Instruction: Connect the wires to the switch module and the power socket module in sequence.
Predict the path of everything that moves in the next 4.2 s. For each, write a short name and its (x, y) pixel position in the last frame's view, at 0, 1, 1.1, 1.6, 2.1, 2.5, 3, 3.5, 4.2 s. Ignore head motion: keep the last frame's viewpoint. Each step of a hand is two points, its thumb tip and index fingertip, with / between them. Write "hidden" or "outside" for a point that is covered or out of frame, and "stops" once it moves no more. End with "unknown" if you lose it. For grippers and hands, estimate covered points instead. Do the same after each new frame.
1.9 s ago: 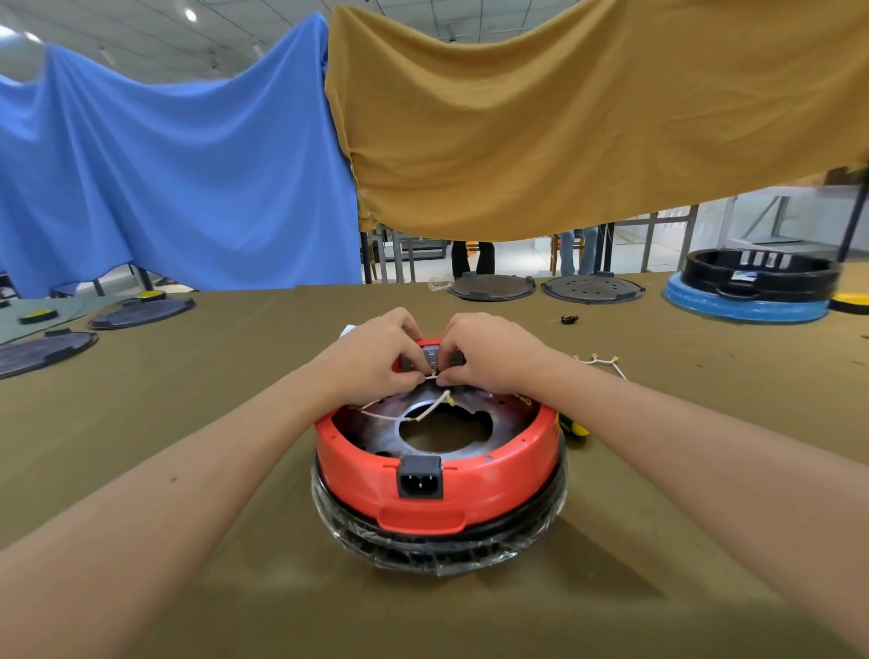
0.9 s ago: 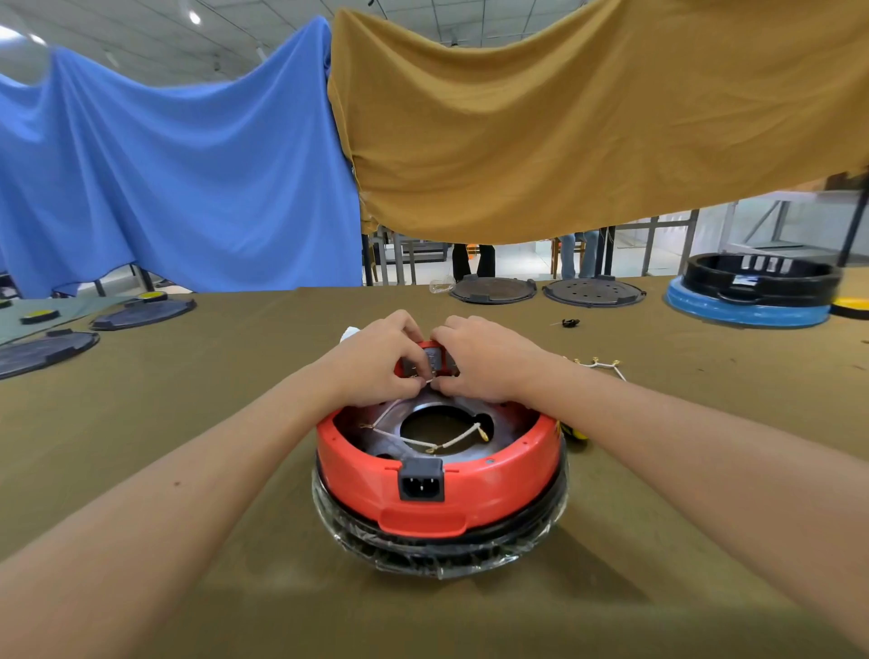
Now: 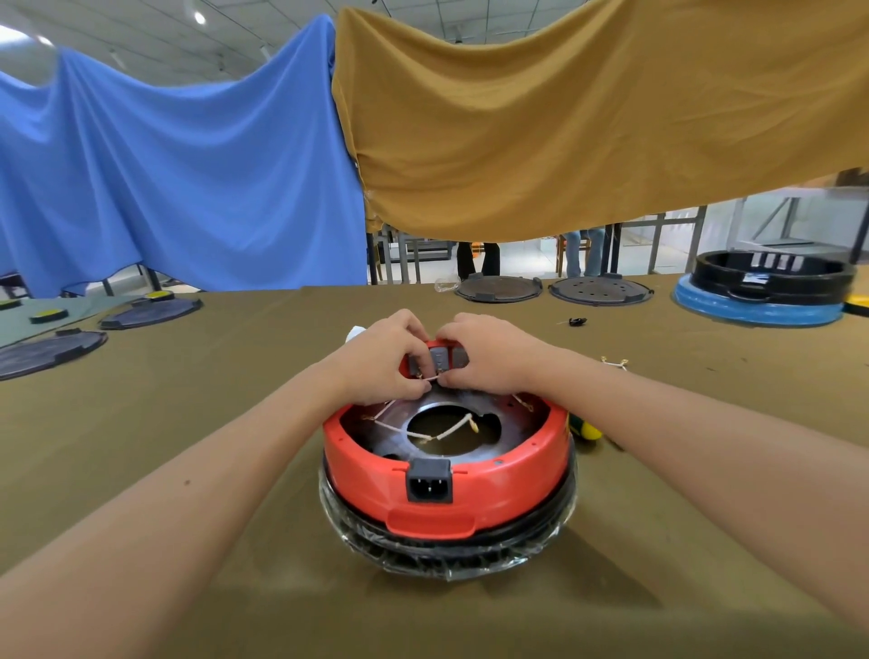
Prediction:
left hand: (430, 387)/(433, 383) (430, 382)/(433, 383) (429, 382)/(433, 385) (428, 381)/(434, 384) (429, 383)/(434, 384) (428, 383)/(431, 384) (427, 380)/(436, 381) (427, 385)/(438, 381) (410, 376)/(425, 350)
right hand: (438, 376)/(442, 347) (458, 380)/(436, 346) (456, 376)/(435, 349) (469, 367)/(434, 346) (474, 378)/(433, 343) (469, 385)/(440, 338) (460, 373)/(459, 379) (452, 376)/(450, 382) (441, 374)/(447, 370)

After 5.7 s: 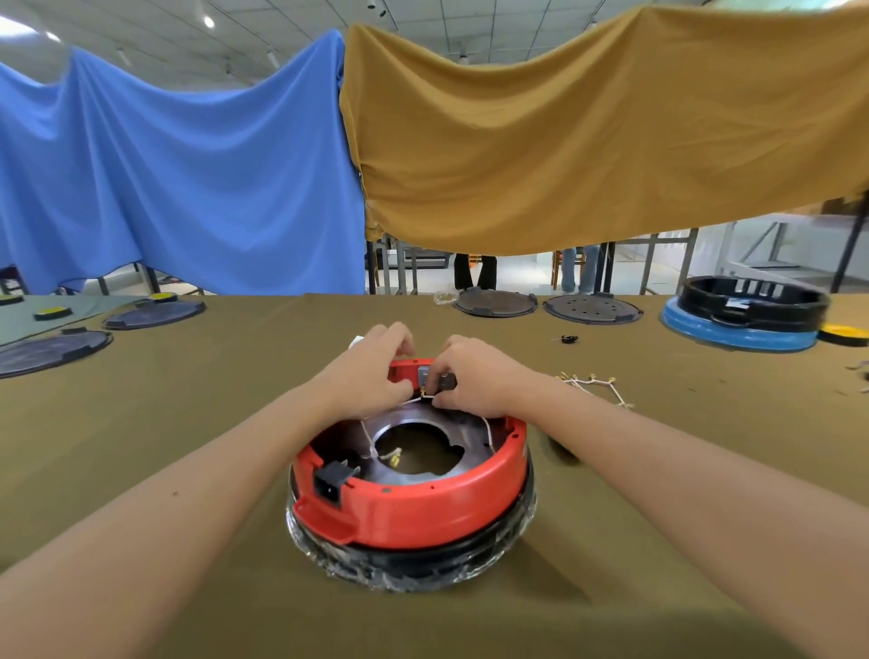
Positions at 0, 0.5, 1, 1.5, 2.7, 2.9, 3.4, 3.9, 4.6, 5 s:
left hand: (407, 384)/(410, 363) (409, 398)/(421, 398) (408, 405)/(425, 403) (413, 403)/(416, 404) (414, 400)/(422, 402) (413, 397)/(420, 401) (413, 398)/(418, 399) (416, 393)/(408, 399) (425, 393)/(407, 389) (426, 390)/(408, 375)
right hand: (434, 398)/(429, 391) (437, 392)/(426, 397) (437, 395)/(418, 400) (436, 396)/(427, 401) (437, 397)/(433, 401) (438, 396)/(434, 400) (438, 395)/(432, 401) (437, 395)/(438, 362) (434, 394)/(432, 353) (434, 397)/(434, 347)

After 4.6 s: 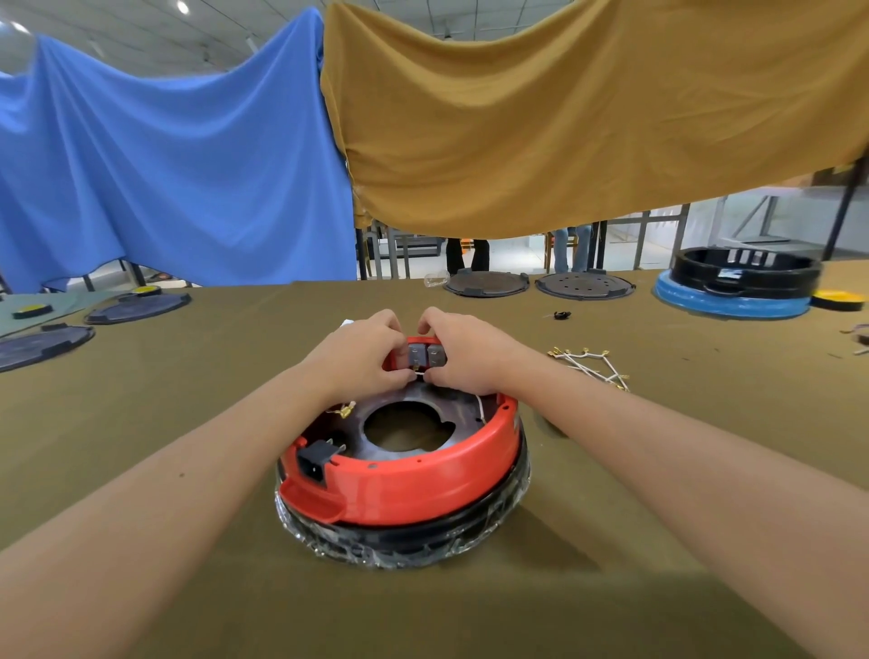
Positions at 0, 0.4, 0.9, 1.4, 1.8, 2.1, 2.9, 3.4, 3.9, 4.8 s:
left hand: (415, 372)/(397, 368) (416, 369)/(397, 354) (415, 371)/(417, 336) (412, 374)/(400, 340) (412, 373)/(397, 345) (411, 374)/(392, 345) (413, 370)/(388, 348) (417, 361)/(386, 346) (415, 360)/(384, 345) (363, 370)/(371, 339)
right hand: (423, 372)/(420, 330) (424, 375)/(423, 325) (430, 371)/(431, 334) (426, 380)/(410, 333) (428, 335)/(420, 315) (439, 382)/(439, 353) (439, 382)/(436, 352) (429, 363)/(438, 353) (440, 367)/(436, 349) (426, 336)/(435, 349)

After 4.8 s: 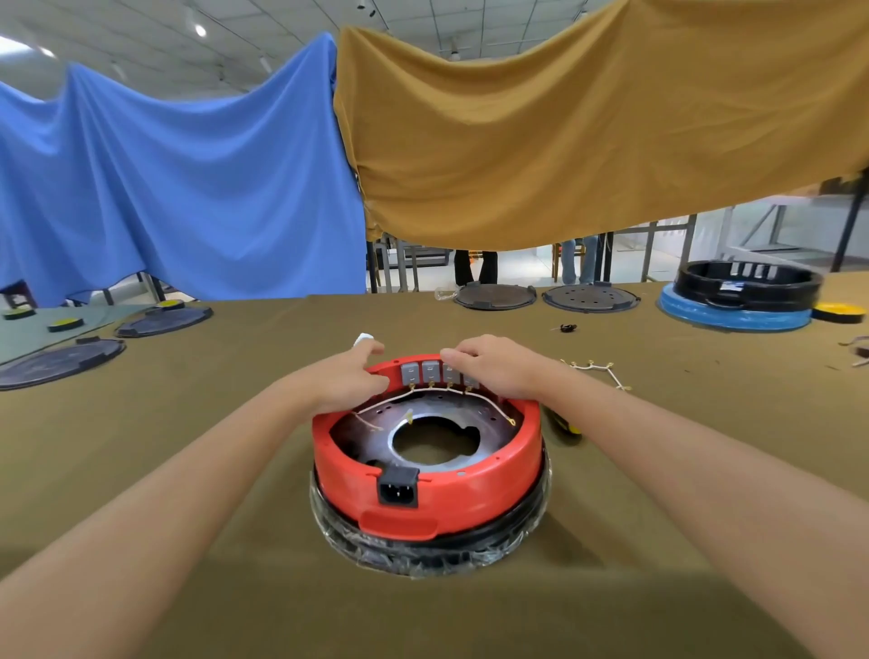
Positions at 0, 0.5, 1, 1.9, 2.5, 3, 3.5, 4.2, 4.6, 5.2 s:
red and black round cooker base: (430, 466) (445, 441) (443, 432) (441, 447) stops
white wire with brass terminals: (428, 389) (476, 380) (472, 377) (453, 372) (427, 370) (426, 367) (429, 365) (424, 368) (421, 370) (437, 367)
left hand: (382, 382)/(388, 353) (374, 359)/(375, 351) (360, 397)/(370, 392) (380, 380)/(384, 372) (356, 381)/(379, 379) (384, 375)/(396, 365) (391, 371)/(396, 355) (422, 367)/(414, 369) (420, 368)/(418, 369) (413, 356)/(412, 360)
right hand: (440, 351)/(448, 362) (502, 359)/(511, 354) (504, 377)/(528, 383) (451, 361)/(453, 339) (439, 373)/(431, 378) (425, 368)/(429, 379) (434, 365)/(424, 370) (424, 365)/(422, 371) (417, 366)/(423, 373) (441, 338)/(427, 355)

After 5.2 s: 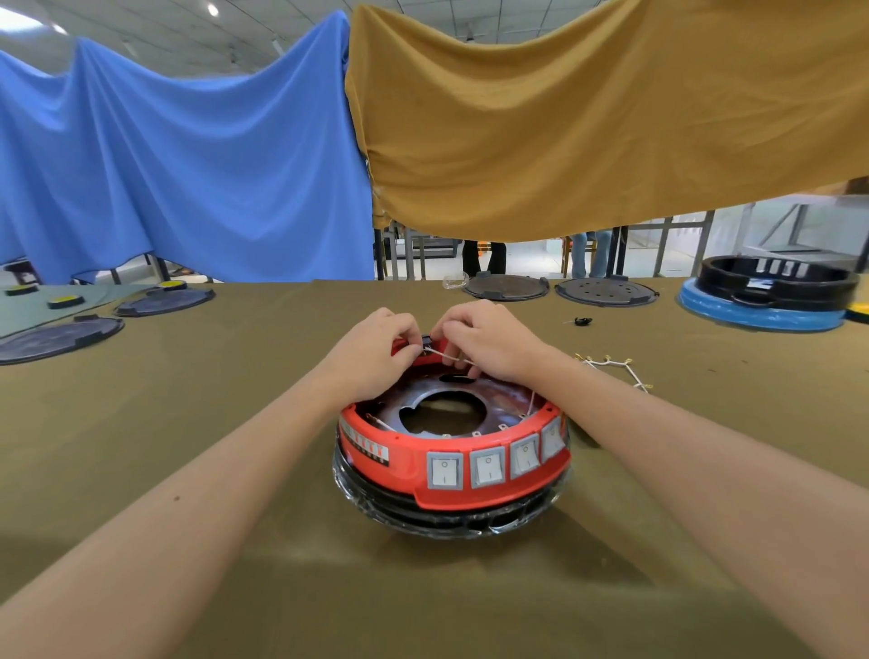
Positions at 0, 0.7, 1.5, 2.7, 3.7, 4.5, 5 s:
white wire with brass terminals: (445, 356) (439, 351) (429, 352) (426, 361) stops
left hand: (419, 344)/(418, 348) (425, 338)/(428, 346) (385, 344)/(406, 334) (376, 349)/(399, 337) stops
right hand: (450, 325)/(435, 343) (452, 345)/(437, 349) (429, 345)/(430, 356) (438, 359)/(434, 371) (430, 355)/(429, 364) (426, 352)/(434, 359) (426, 360)/(429, 362)

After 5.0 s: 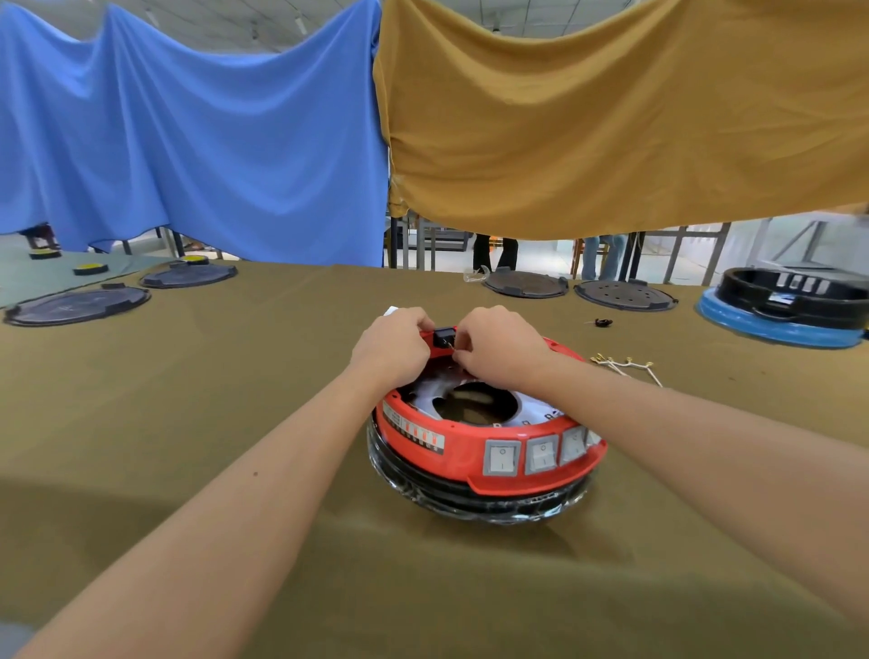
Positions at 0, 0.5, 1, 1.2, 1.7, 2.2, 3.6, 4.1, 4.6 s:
white wire with brass terminals: (452, 348) (449, 348) (484, 366) (487, 360) (511, 371) (512, 372) (509, 371) (508, 370) (514, 375)
left hand: (410, 336)/(432, 325) (410, 337)/(433, 327) (447, 349)/(452, 310) (466, 346)/(449, 321) (471, 352)/(456, 321) (469, 347)/(451, 329) (450, 335)/(444, 336) (445, 334)/(444, 335) (398, 346)/(430, 327)
right hand: (457, 349)/(459, 351) (451, 342)/(459, 350) (493, 370)/(499, 370) (497, 358)/(504, 365) (524, 323)/(513, 309) (519, 368)/(509, 332) (502, 355)/(506, 335) (501, 354)/(506, 335) (546, 309)/(531, 335)

